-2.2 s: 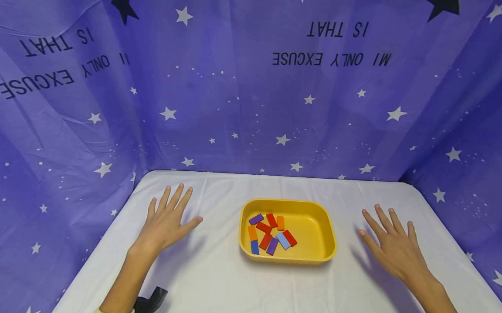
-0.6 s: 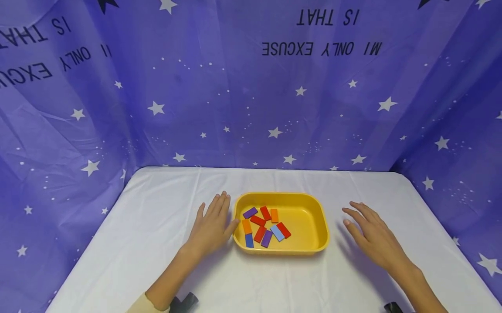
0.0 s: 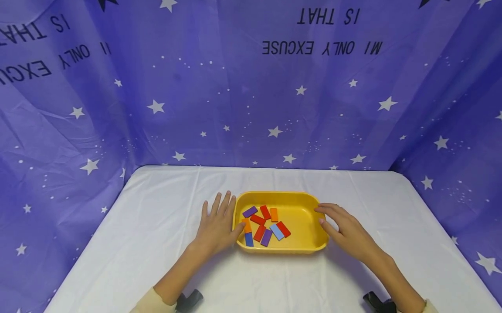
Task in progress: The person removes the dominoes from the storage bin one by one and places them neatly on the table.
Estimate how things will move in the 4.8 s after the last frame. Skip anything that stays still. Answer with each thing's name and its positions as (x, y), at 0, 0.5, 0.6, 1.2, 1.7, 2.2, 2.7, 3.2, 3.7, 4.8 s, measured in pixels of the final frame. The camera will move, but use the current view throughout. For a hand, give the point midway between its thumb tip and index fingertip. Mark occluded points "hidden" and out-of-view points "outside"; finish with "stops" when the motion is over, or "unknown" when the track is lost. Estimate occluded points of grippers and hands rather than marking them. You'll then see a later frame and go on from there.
red domino: (283, 230) (283, 230) (283, 230) (282, 227) (283, 228) (283, 229) (287, 223) (303, 210) (337, 205) (345, 217)
right hand: (316, 216) (290, 224) (287, 225) (279, 228) (280, 232) (281, 233) (285, 227) (301, 214) (334, 207) (342, 219)

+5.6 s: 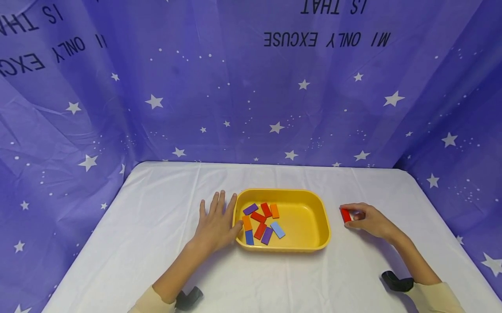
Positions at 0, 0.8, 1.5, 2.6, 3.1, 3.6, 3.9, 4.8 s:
right hand: (342, 217) (341, 218) (345, 212) (318, 202) (299, 210) (282, 219) (279, 224) (274, 230)

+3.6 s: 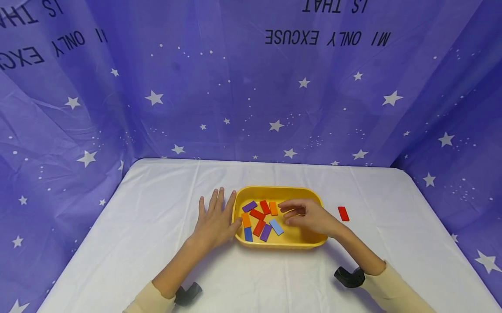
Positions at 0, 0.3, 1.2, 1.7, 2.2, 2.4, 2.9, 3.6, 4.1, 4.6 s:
light blue domino: (276, 227) (276, 227) (275, 226) (277, 227) (276, 228) (277, 226) (283, 217) (310, 205) (335, 203) (349, 206)
right hand: (282, 216) (278, 221) (273, 227) (273, 230) (273, 231) (273, 230) (279, 219) (308, 206) (333, 204) (348, 206)

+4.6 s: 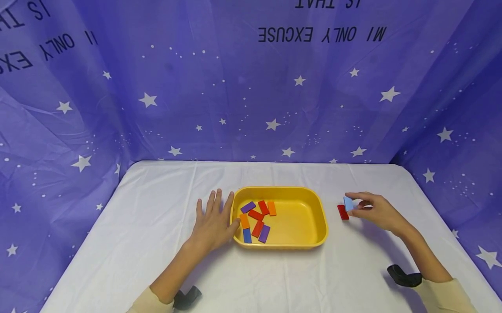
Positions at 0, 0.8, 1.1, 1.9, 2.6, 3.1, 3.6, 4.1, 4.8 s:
right hand: (347, 205) (350, 210) (350, 210) (349, 210) (350, 208) (343, 201) (318, 202) (291, 212) (272, 225)

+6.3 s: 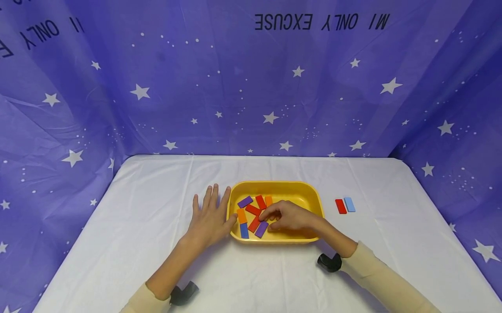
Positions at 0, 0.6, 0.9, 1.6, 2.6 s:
purple domino: (261, 230) (262, 230) (263, 229) (264, 227) (309, 197)
right hand: (262, 228) (264, 229) (265, 228) (266, 227) (309, 200)

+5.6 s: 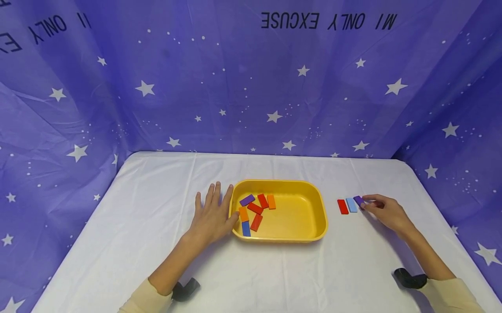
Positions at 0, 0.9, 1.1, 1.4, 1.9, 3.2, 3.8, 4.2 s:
right hand: (364, 202) (331, 192) (314, 194) (298, 195) (278, 195) (268, 199) stops

